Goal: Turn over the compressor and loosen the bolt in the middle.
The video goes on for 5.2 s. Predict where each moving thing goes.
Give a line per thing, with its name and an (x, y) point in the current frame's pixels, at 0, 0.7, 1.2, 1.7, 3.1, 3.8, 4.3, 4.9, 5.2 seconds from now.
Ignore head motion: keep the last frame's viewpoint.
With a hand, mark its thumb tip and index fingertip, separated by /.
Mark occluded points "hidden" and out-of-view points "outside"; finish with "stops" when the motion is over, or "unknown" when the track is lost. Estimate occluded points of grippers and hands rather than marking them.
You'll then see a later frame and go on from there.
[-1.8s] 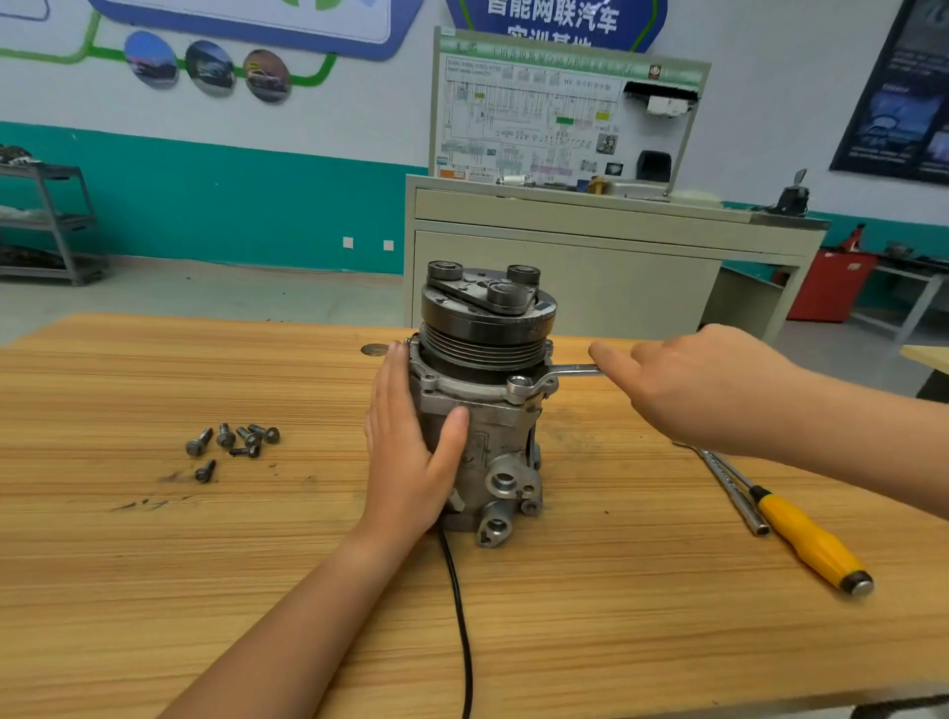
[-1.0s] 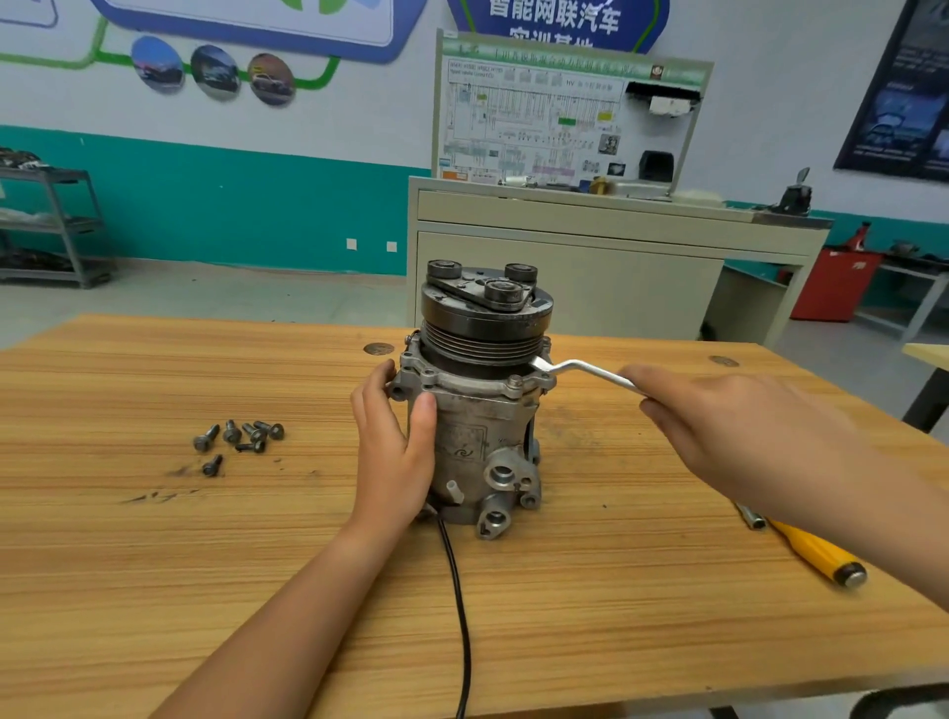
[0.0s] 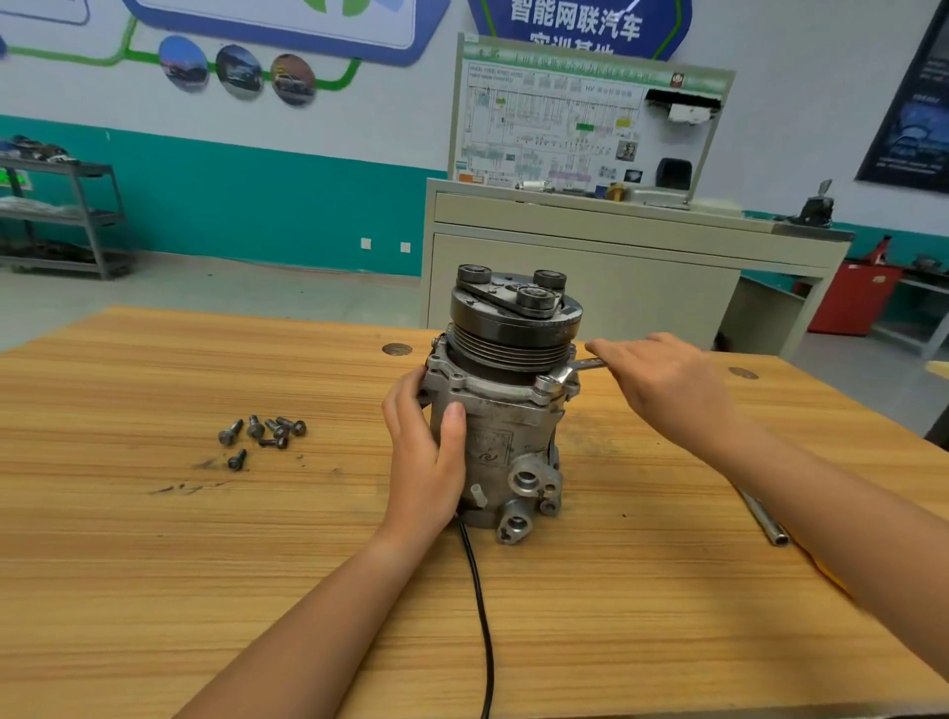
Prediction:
silver offset ring wrench: (584, 365) (606, 396) (594, 398) (575, 387) (600, 403) (580, 389) (574, 357) (609, 388) (578, 393)
left hand: (455, 401)/(424, 360) (455, 400)/(424, 359) (466, 397)/(426, 340) (499, 414)/(469, 357) (491, 415)/(472, 361) (493, 416)/(473, 361) (498, 417)/(475, 361) (494, 415)/(474, 361) (491, 415)/(470, 360)
right hand: (629, 368)/(603, 352) (695, 435)/(623, 340) (748, 486)/(658, 424) (646, 403)/(576, 329) (654, 416)/(594, 347) (625, 414)/(580, 341) (609, 365)/(584, 349) (671, 407)/(614, 350) (644, 430)/(598, 354)

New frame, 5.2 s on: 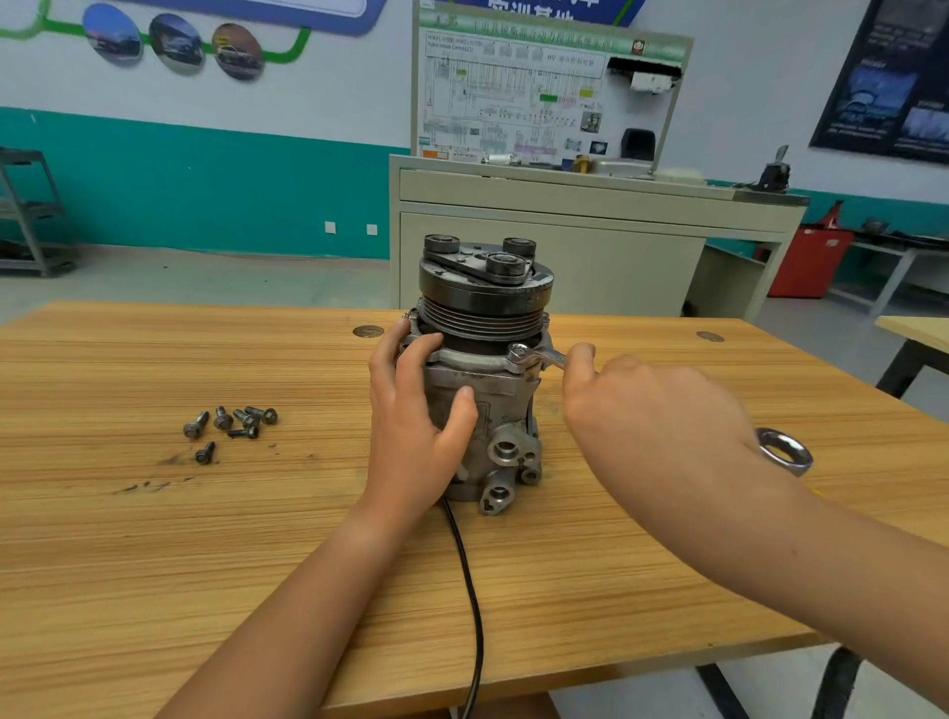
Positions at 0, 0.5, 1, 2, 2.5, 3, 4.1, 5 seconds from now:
silver offset ring wrench: (553, 357) (555, 335) (581, 349) (550, 353) (548, 353) (560, 342) (572, 348) (570, 352)
left hand: (467, 387)/(442, 332) (467, 388)/(446, 333) (462, 386)/(448, 335) (460, 383)/(448, 334) (462, 382)/(449, 334) (464, 384)/(451, 335) (441, 368)/(442, 333) (443, 370)/(444, 328)
right hand: (619, 389)/(571, 317) (598, 328)/(577, 322) (613, 374)/(572, 303) (627, 373)/(555, 299) (626, 374)/(556, 305) (629, 342)/(548, 300) (638, 367)/(571, 313) (598, 367)/(567, 337)

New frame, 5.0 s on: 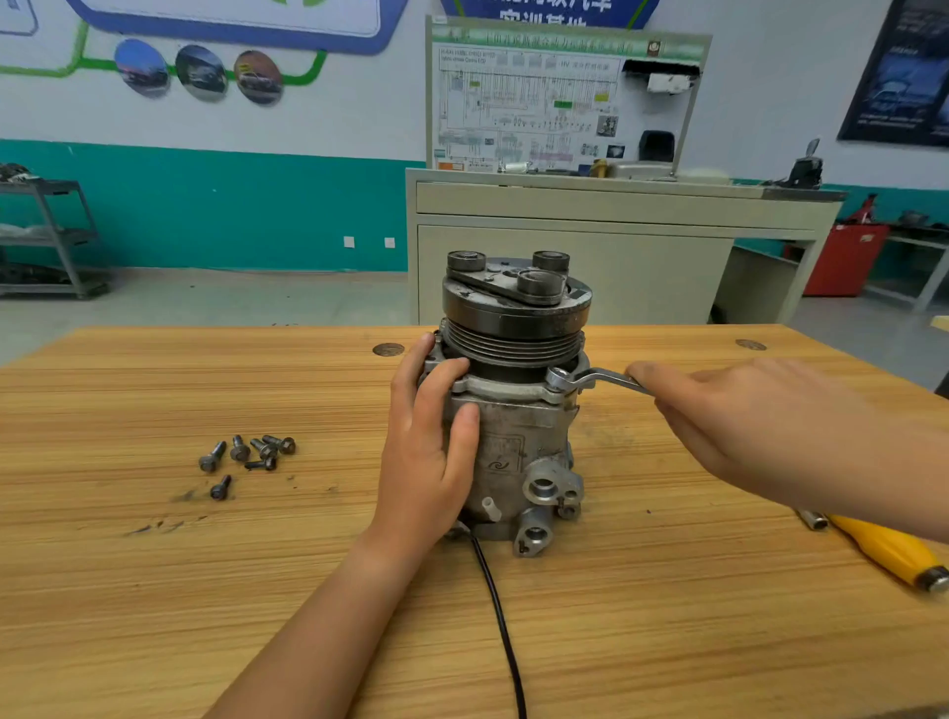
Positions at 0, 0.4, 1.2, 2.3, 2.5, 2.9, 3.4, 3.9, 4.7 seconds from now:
silver offset ring wrench: (614, 378) (600, 380) (609, 368) (615, 383) (598, 382) (587, 383) (607, 381) (610, 397) (603, 381)
right hand: (647, 395)/(609, 361) (631, 408)/(603, 323) (667, 383)/(604, 326) (679, 414)/(620, 320) (703, 436)/(599, 322) (737, 441)/(593, 367) (724, 412)/(636, 332) (713, 450)/(653, 412) (685, 398)/(610, 331)

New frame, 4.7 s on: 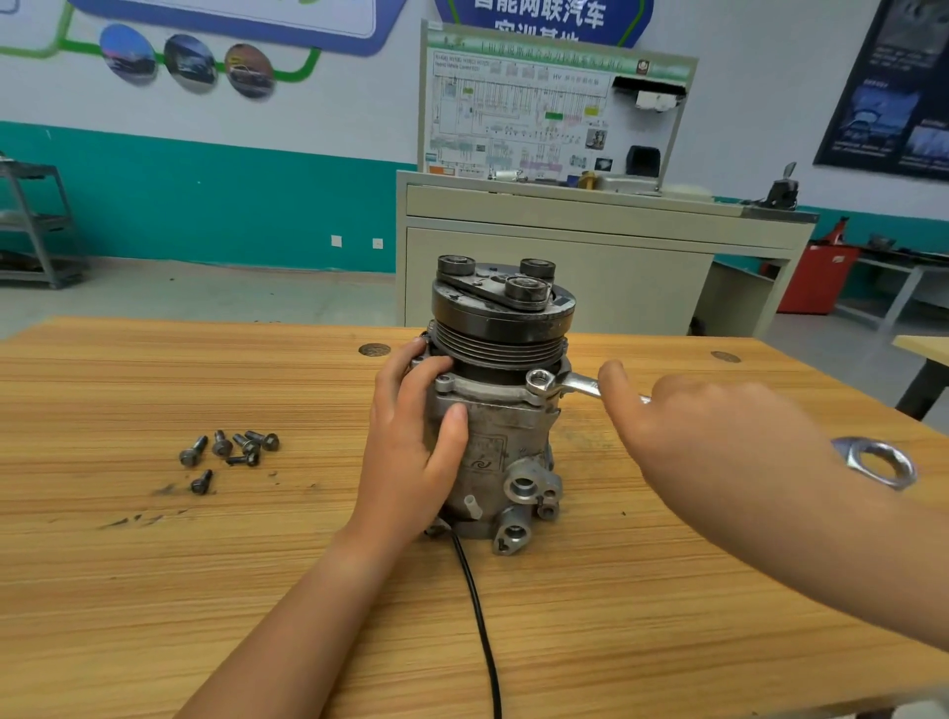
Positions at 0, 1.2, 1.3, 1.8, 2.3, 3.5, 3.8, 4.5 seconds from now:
silver offset ring wrench: (584, 385) (564, 359) (576, 357) (598, 386) (595, 384) (590, 389) (588, 384) (646, 304)
left hand: (461, 404)/(465, 360) (462, 406)/(467, 358) (461, 405)/(468, 359) (462, 406)/(465, 360) (462, 407)/(464, 361) (457, 411)/(437, 352) (456, 411)/(426, 346) (459, 411)/(406, 340)
right hand: (660, 404)/(592, 337) (605, 341)/(580, 335) (613, 355)/(594, 342) (654, 415)/(600, 351) (678, 409)/(587, 335) (677, 411)/(600, 371) (653, 400)/(640, 403) (615, 327)/(610, 290)

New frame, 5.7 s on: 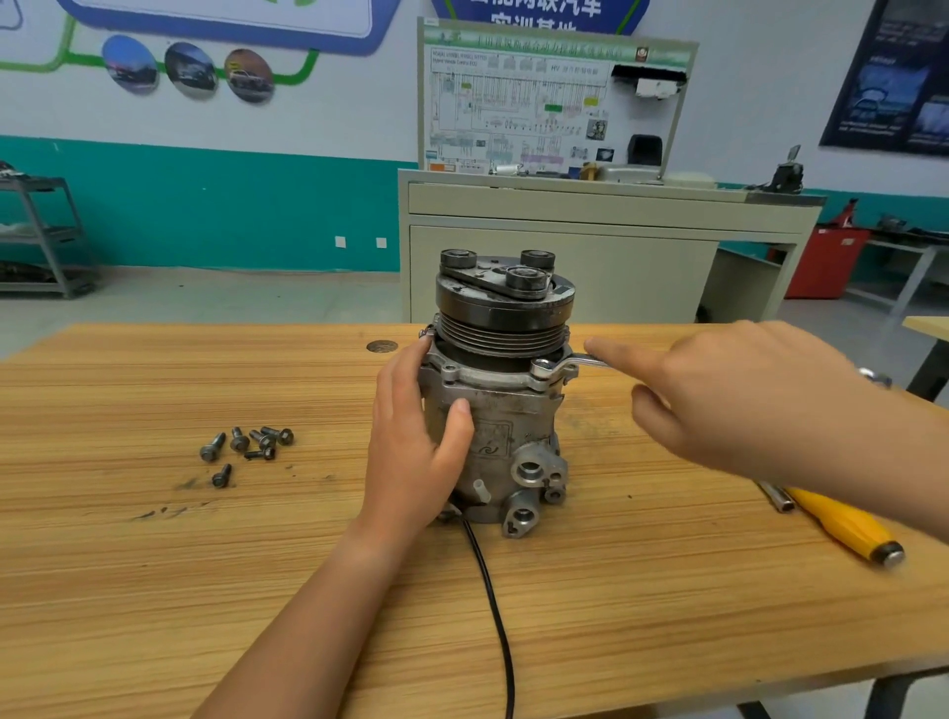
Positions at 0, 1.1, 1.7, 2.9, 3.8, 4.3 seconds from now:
silver offset ring wrench: (586, 360) (612, 356) (587, 358) (587, 362) (593, 351) (603, 322)
right hand: (613, 366)/(561, 304) (647, 374)/(603, 317) (649, 357)/(569, 305) (640, 368)/(580, 311) (674, 364)/(604, 315) (629, 328)/(614, 310)

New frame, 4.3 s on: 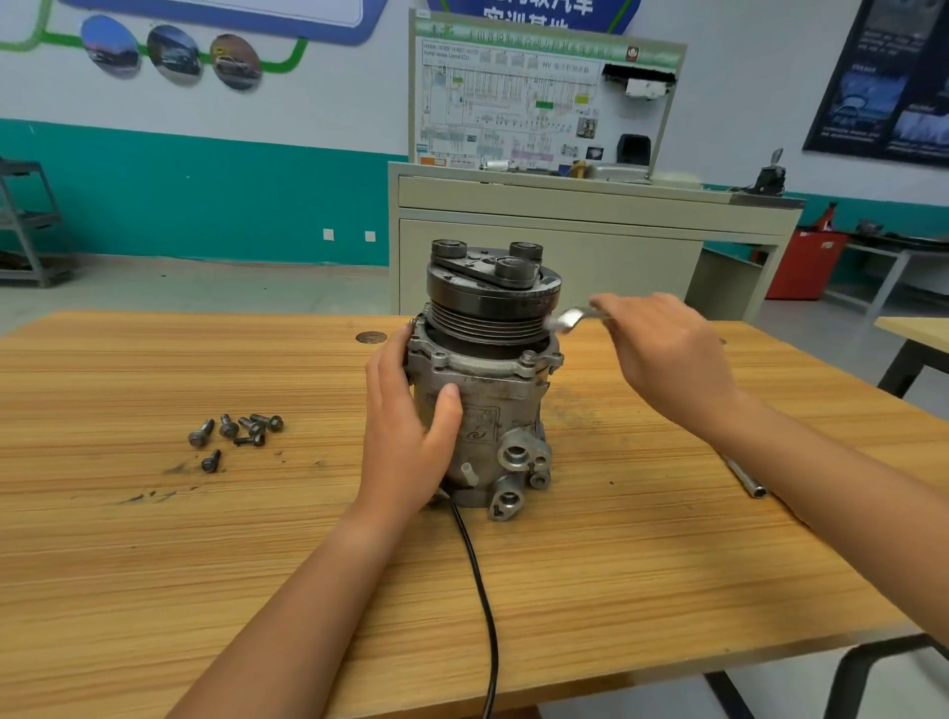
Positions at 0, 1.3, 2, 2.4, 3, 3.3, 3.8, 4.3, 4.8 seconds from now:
silver offset ring wrench: (587, 313) (568, 355) (558, 330) (624, 298) (587, 357) (581, 361) (569, 356) (568, 334) (602, 313)
right hand: (612, 320)/(598, 302) (658, 380)/(560, 308) (599, 332)/(577, 328) (630, 330)/(606, 278) (663, 374)/(610, 336) (634, 385)/(586, 326) (619, 369)/(579, 324) (617, 335)/(579, 310) (682, 416)/(629, 328)

